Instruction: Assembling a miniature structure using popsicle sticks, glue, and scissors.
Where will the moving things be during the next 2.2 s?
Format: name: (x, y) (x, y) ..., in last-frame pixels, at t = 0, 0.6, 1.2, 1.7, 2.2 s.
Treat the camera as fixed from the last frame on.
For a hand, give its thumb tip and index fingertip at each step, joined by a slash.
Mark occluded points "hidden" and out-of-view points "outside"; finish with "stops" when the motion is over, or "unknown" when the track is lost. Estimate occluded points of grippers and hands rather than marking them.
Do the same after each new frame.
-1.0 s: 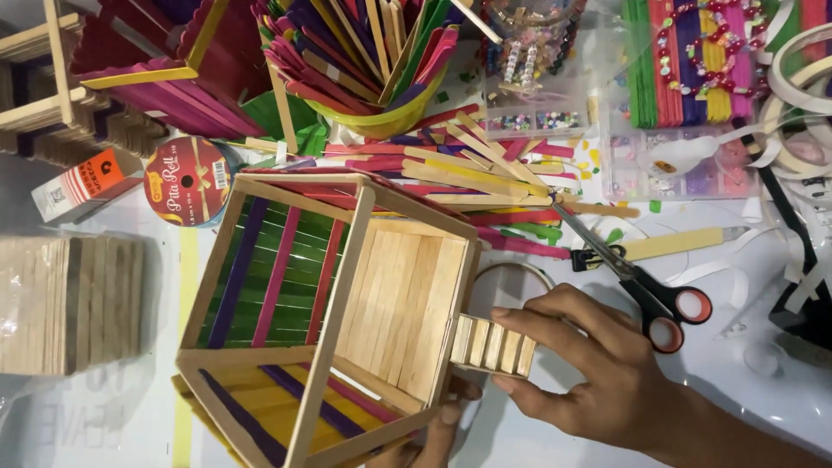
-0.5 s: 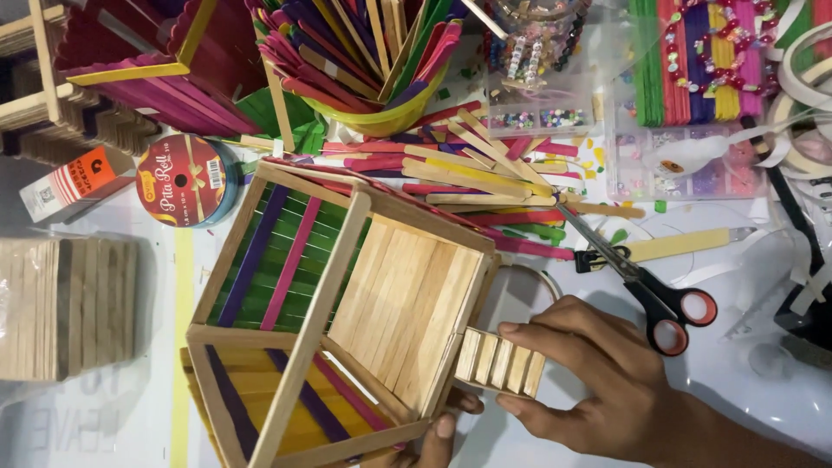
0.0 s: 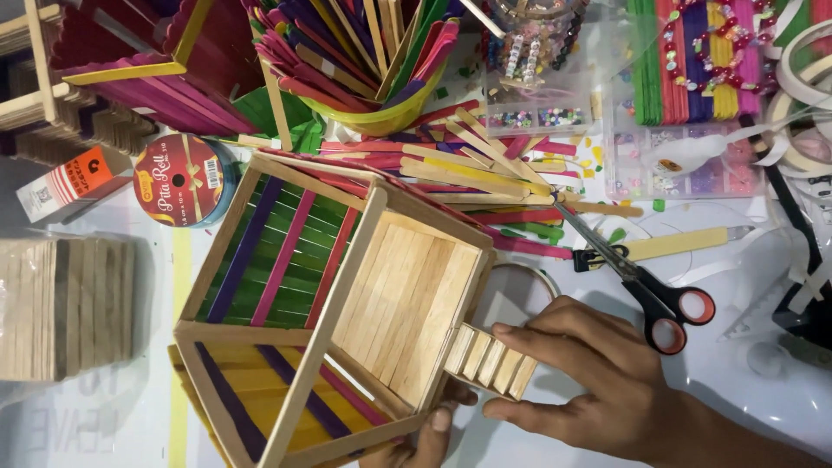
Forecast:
popsicle stick house: (331, 312) (319, 301) (342, 282) stops
small popsicle stick staircase: (491, 361) (477, 364) (474, 373) (469, 379) (465, 392)
left hand: (448, 408)/(453, 404) (421, 405)/(431, 402) (433, 404)/(427, 391) (439, 389)/(342, 341) (419, 391)/(320, 345)
right hand: (481, 407)/(506, 331) (471, 419)/(497, 335) (453, 432)/(498, 349) (450, 434)/(493, 361) (452, 446)/(494, 371)

